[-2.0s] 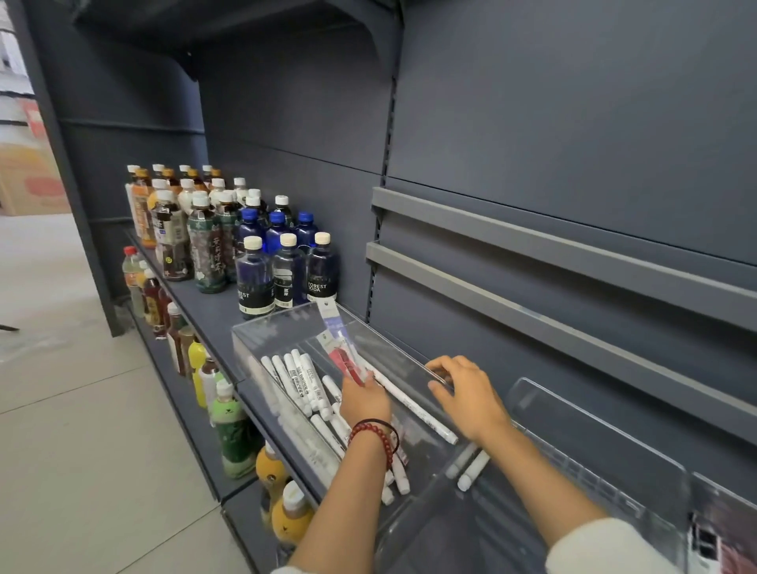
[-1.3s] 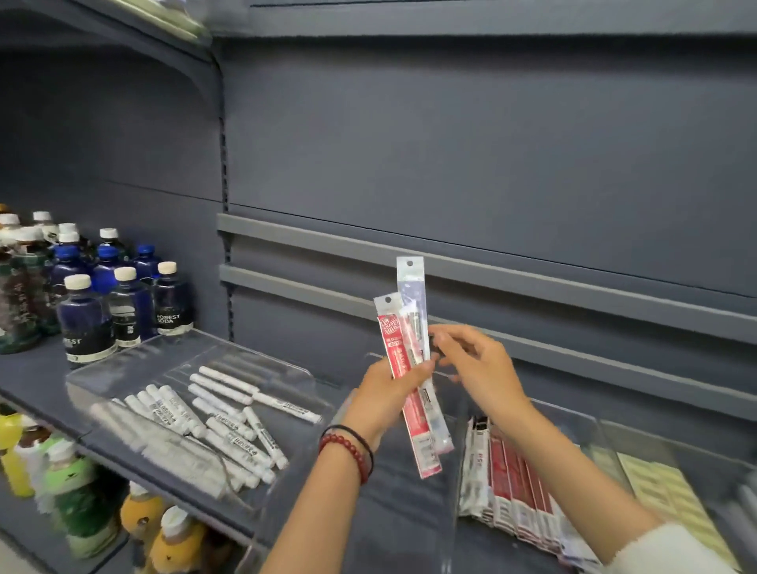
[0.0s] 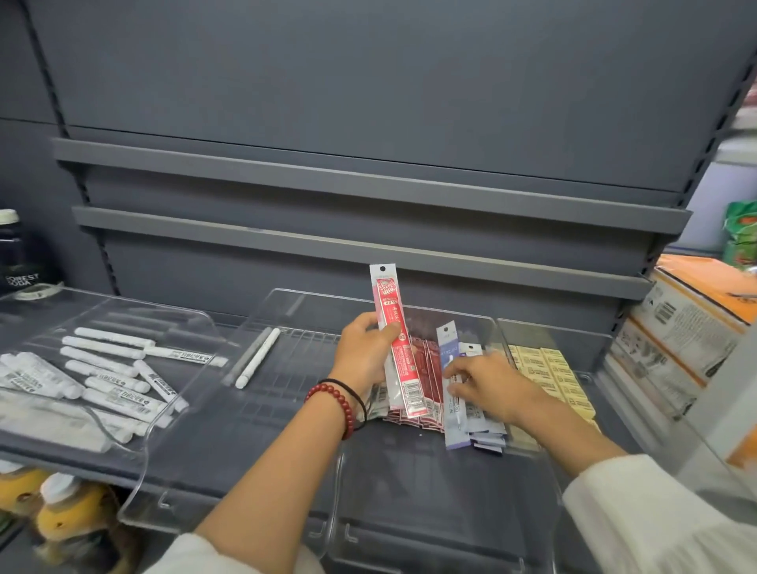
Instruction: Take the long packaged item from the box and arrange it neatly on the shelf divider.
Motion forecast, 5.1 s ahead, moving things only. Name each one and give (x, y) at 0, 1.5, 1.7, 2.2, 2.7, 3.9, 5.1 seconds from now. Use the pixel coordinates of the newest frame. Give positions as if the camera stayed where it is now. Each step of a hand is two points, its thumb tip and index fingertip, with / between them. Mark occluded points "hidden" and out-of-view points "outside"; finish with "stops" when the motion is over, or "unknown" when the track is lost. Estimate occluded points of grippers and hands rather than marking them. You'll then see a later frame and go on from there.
long red refill packet: (397, 341) (440, 457) (439, 457) (440, 458) (423, 429) (435, 379) (435, 379)
long blue refill packet: (453, 385) (460, 365) stops
long pink refill packet: hidden (369, 339) (366, 339) (369, 341) (372, 339) (385, 343) (474, 385)
left hand: (399, 325)/(396, 322) (376, 320)/(383, 323) (373, 321)/(379, 323) (376, 320)/(385, 322) (379, 321)/(385, 321) (382, 321)/(377, 322) (401, 344)/(403, 340)
right hand: (447, 381)/(441, 371) (421, 398)/(427, 380) (428, 406)/(432, 395) (456, 451)/(428, 435) (436, 428)/(441, 413) (426, 357)/(425, 351) (476, 375)/(463, 372)

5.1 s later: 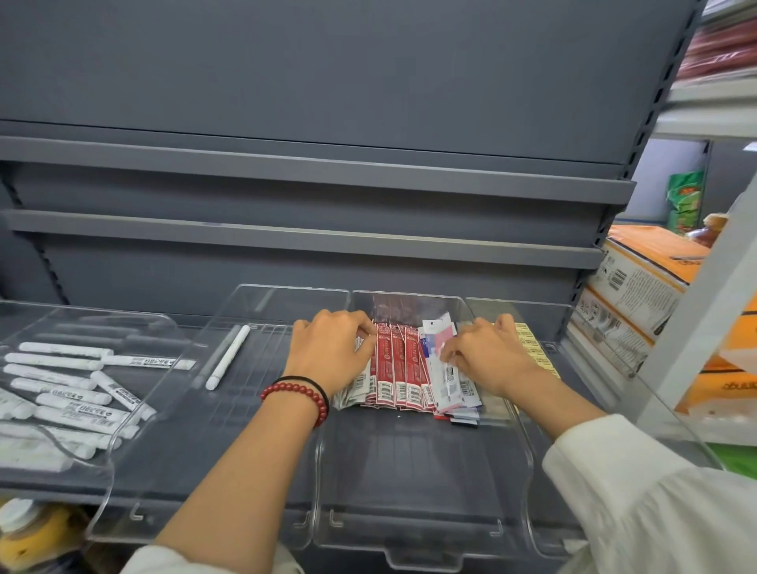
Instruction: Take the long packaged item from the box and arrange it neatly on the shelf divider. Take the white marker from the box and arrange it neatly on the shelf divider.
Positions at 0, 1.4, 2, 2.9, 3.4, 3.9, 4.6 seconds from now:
long pink refill packet: (447, 361) (430, 343) stops
bunch of white markers: (80, 411) (80, 411) (61, 404) (57, 392) (77, 375) (114, 369) (133, 301)
left hand: (373, 328)/(375, 324) (134, 355)/(108, 347) (142, 379)/(38, 370) (136, 383)/(17, 379) (106, 397)/(69, 372) (167, 375)/(102, 369) (152, 261)/(100, 250)
right hand: (449, 352)/(437, 350) (192, 320)/(197, 320) (176, 323)/(183, 328) (178, 323)/(184, 331) (177, 324)/(183, 331) (191, 319)/(187, 317) (165, 272)/(168, 266)

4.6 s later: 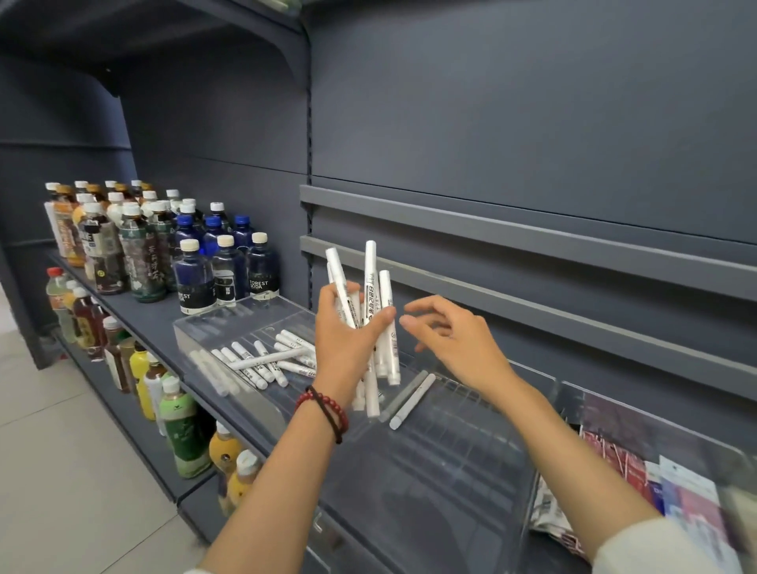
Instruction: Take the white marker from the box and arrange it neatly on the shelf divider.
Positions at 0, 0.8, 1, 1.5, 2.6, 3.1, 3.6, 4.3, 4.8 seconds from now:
bunch of white markers: (365, 329) (374, 350) (365, 346) (356, 348) (374, 363) (366, 356) (359, 351) (367, 365) (389, 371)
white marker: (389, 327) (393, 344) (387, 340) (377, 344) (416, 364) (449, 407) (430, 405) (434, 401) (434, 401)
white marker: hidden hidden hidden hidden hidden hidden hidden (454, 338) (458, 389)
left hand: (395, 305)/(362, 286) (402, 329)/(372, 304) (396, 327)/(367, 301) (385, 331)/(358, 305) (399, 350)/(394, 340) (393, 323)/(399, 332) (382, 318)/(383, 335) (389, 333)/(390, 345) (403, 336)/(408, 348)
right hand: (402, 317)/(403, 311) (434, 394)/(430, 387) (411, 402)/(422, 392) (397, 420)/(421, 400) (417, 371)/(423, 354) (454, 405)/(452, 399) (428, 374)/(430, 370) (452, 346)/(456, 340) (458, 378)/(462, 382)

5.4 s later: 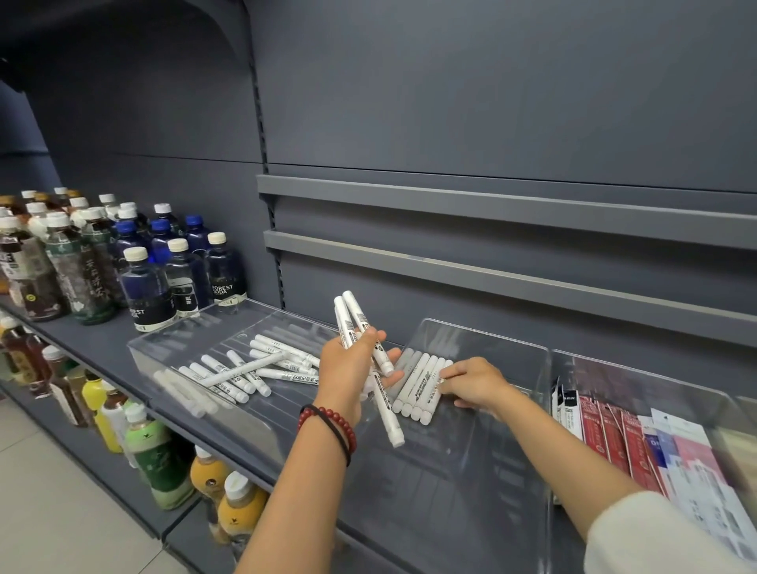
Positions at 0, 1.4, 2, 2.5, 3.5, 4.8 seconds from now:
bunch of white markers: (365, 361) (401, 361) (379, 334) (391, 329) (415, 337) hidden
white marker: hidden (460, 398) (443, 404) (448, 392) stops
white marker: hidden hidden (398, 366) (435, 354) (453, 395) (462, 393)
left hand: (376, 329)/(382, 337) (421, 345)/(424, 335) (404, 329)/(395, 317) (415, 332)/(411, 337) (430, 340)/(430, 345) (436, 344)/(439, 338)
right hand: (440, 389)/(436, 383) (465, 400)/(464, 395) (429, 379)/(432, 370) (432, 346)/(446, 341) (427, 436)/(450, 379) (474, 390)/(471, 370)

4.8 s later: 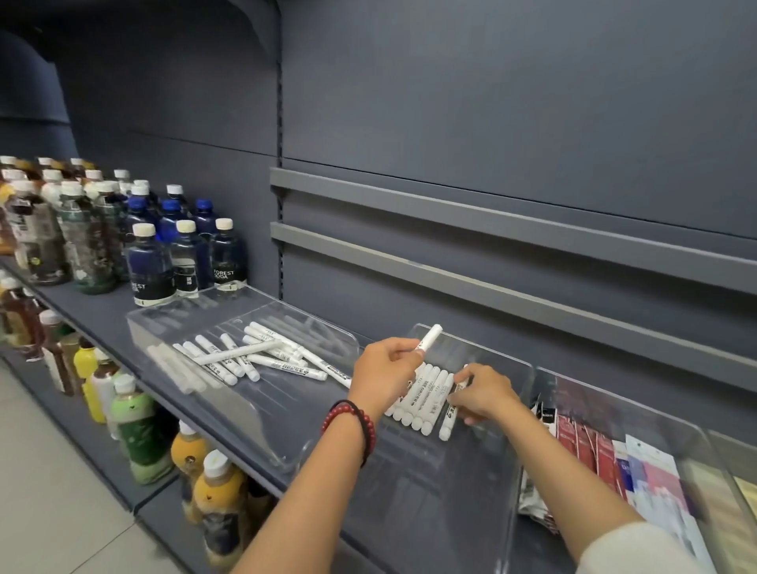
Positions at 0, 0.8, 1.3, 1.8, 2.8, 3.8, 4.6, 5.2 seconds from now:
white marker: (416, 357) (431, 368) (445, 399) (456, 413) (461, 408) stops
bunch of white markers: (218, 359) (218, 359) (218, 359) (218, 359) (218, 359) (217, 358) (240, 356) (250, 344)
left hand: (421, 347)/(425, 342) (433, 352)/(433, 348) (408, 354)/(416, 347) (384, 347)/(393, 345) (290, 306)/(290, 300) (254, 329)/(189, 342) (284, 351)/(217, 360) (260, 333)/(246, 336)
right hand: (455, 398)/(454, 379) (428, 344)/(436, 335) (437, 392)/(445, 373) (438, 407)/(456, 385) (324, 324)/(326, 311) (334, 333)/(320, 318) (332, 329)/(320, 314) (331, 324)/(325, 311)

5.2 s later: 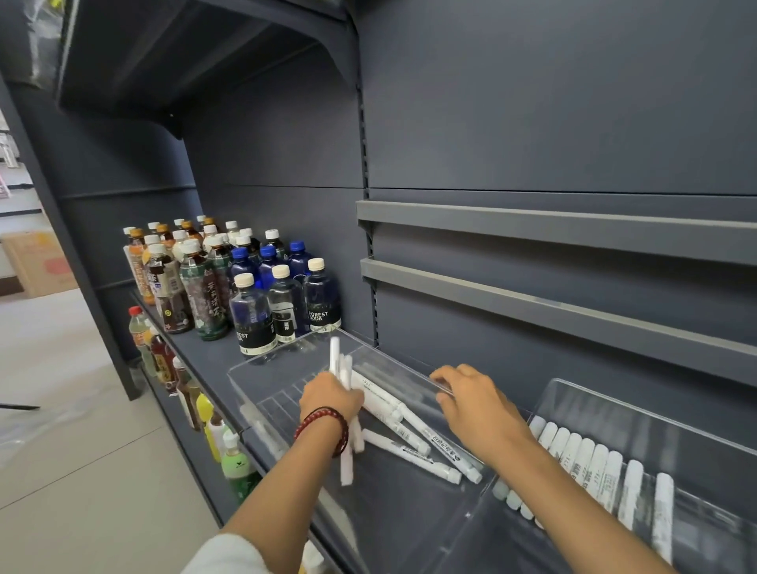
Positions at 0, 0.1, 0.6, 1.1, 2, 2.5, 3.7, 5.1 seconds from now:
bunch of white markers: (345, 405) (348, 385) (454, 400) (604, 535) (524, 545) (507, 547) (510, 546) (441, 546)
white marker: hidden hidden hidden (634, 483) (671, 560) (657, 568) outside outside
white marker: hidden hidden hidden hidden hidden hidden (690, 570) outside
white marker: hidden hidden hidden hidden hidden hidden (526, 509) outside
left hand: (357, 390)/(342, 392) (363, 367)/(349, 374) (489, 345)/(481, 357) (629, 477)/(619, 470) (566, 481)/(545, 489) (533, 471)/(526, 459) (547, 462)/(532, 456) (472, 447)/(480, 457)
right hand: (439, 385)/(430, 365) (432, 382)/(430, 367) (475, 412)/(485, 394) (636, 547)/(664, 527) (684, 512)/(657, 523) (637, 518)/(636, 542) (672, 527)/(661, 518) (533, 561)/(534, 538)

